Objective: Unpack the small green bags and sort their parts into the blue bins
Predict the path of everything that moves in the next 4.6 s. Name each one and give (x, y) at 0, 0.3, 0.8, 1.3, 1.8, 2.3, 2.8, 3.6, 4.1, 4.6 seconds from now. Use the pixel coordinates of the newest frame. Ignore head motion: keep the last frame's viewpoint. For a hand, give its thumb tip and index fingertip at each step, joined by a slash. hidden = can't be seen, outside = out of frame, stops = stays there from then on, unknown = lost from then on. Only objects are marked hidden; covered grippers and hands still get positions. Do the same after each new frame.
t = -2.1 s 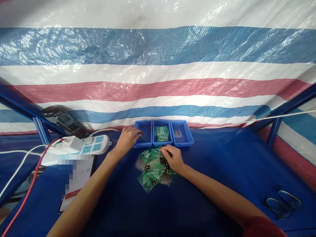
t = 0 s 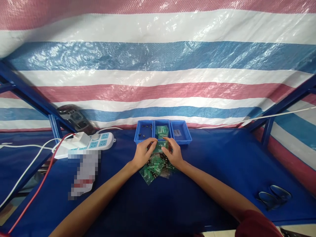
left hand: (155, 144)/(157, 143) (161, 150)/(158, 153) (158, 148)/(156, 154) (158, 149)/(156, 155) (158, 149)/(157, 151) (159, 150)/(158, 146) (158, 149)/(156, 153) (157, 149)/(158, 152) (157, 148)/(157, 150) (158, 149)/(156, 145)
right hand: (163, 147)/(163, 142) (164, 146)/(171, 153) (163, 148)/(167, 154) (163, 149)/(163, 150) (163, 148)/(162, 147) (165, 147)/(162, 147) (166, 147)/(165, 148) (163, 148)/(164, 153) (163, 148)/(161, 146) (164, 146)/(163, 148)

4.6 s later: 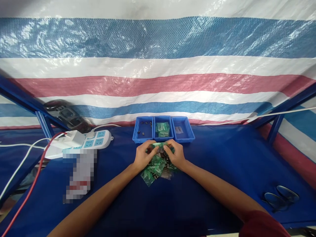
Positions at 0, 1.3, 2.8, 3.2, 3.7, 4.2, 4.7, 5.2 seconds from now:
right hand: (165, 146)/(164, 147) (165, 148)/(162, 146) (172, 143)/(170, 142) (166, 146)/(165, 142) (163, 149)/(162, 147) (163, 150)/(163, 153) (167, 146)/(165, 148) (165, 147)/(163, 147)

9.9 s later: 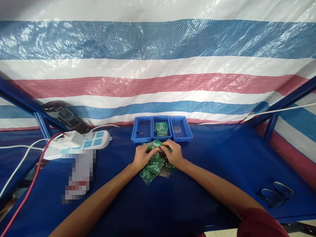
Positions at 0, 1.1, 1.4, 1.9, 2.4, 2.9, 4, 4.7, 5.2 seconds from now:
small green circuit board: (157, 144) (164, 128) stops
left hand: (158, 149)/(156, 150) (154, 147)/(151, 157) (154, 146)/(151, 156) (154, 146)/(154, 137) (156, 147)/(157, 146) (160, 150)/(160, 150) (158, 150)/(158, 150) (158, 148)/(158, 148) (158, 148)/(159, 146)
right hand: (162, 146)/(161, 148) (170, 131)/(167, 130) (161, 147)/(162, 148) (162, 143)/(160, 144) (163, 146)/(162, 149) (162, 148)/(160, 147) (162, 149)/(163, 152) (163, 146)/(161, 145) (164, 146)/(159, 143)

